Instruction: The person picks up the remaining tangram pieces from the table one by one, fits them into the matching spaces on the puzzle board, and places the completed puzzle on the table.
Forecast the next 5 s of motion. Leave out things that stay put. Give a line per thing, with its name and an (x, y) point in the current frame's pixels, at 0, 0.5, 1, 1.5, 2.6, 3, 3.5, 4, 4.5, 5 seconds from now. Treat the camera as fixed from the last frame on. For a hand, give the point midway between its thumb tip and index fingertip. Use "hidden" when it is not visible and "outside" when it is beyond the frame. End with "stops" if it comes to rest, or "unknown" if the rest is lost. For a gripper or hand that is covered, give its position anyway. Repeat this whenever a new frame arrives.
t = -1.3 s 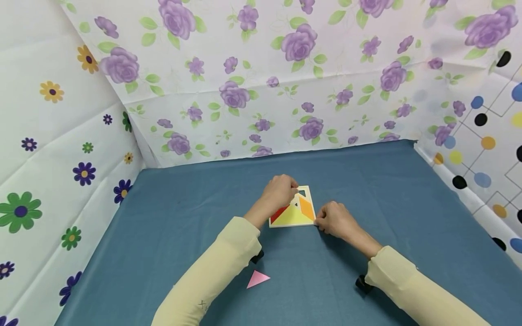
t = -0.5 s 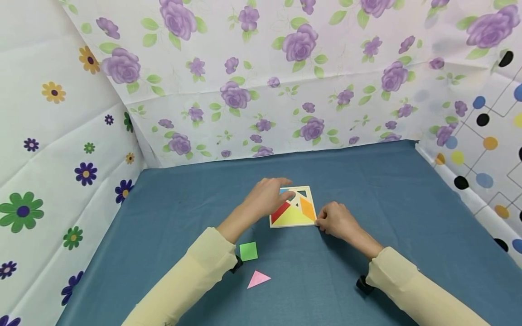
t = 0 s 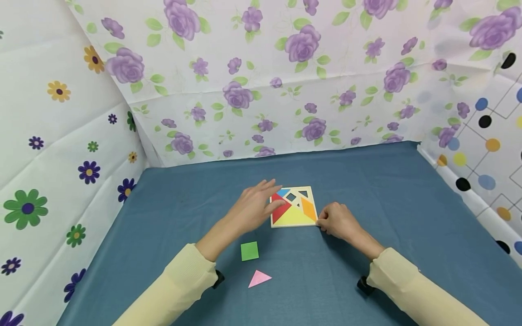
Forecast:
left hand: (280, 195) (265, 205) (259, 222) (257, 244) (252, 248) (252, 249) (251, 249) (251, 250) (249, 251) (246, 253)

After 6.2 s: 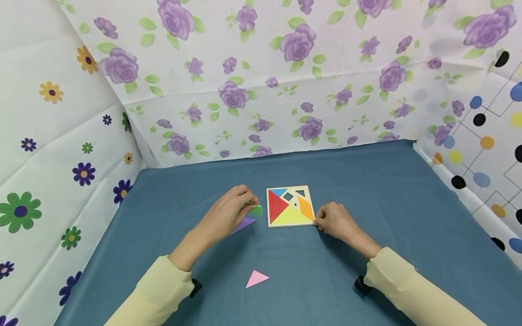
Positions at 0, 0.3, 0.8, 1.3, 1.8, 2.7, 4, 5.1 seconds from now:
green square tangram piece: (255, 211) (267, 199) (274, 193) (278, 190) (284, 191) (287, 194) stops
left hand: (253, 206) (263, 197) (271, 189) (275, 186) (282, 186) (286, 188) stops

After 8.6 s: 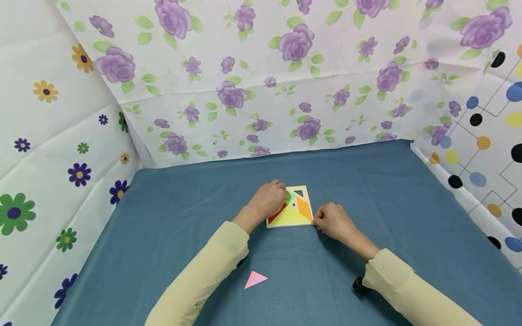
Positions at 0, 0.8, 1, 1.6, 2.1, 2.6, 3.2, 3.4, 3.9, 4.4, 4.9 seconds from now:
left hand: (284, 197) (269, 200) (264, 201) (251, 208) (243, 218) (243, 238) (255, 268) (257, 273) stops

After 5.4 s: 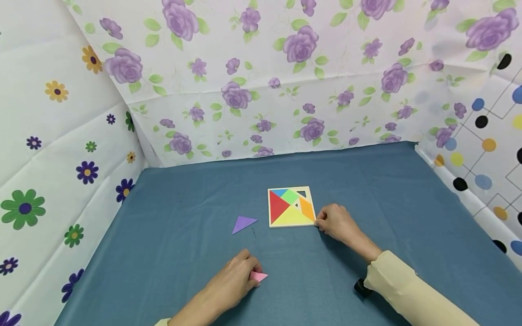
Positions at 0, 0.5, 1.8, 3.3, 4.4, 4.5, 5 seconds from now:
pink triangle tangram piece: (258, 276) (258, 278) (263, 258) (289, 213) (291, 200) stops
left hand: (258, 276) (258, 273) (260, 252) (283, 210) (286, 196) stops

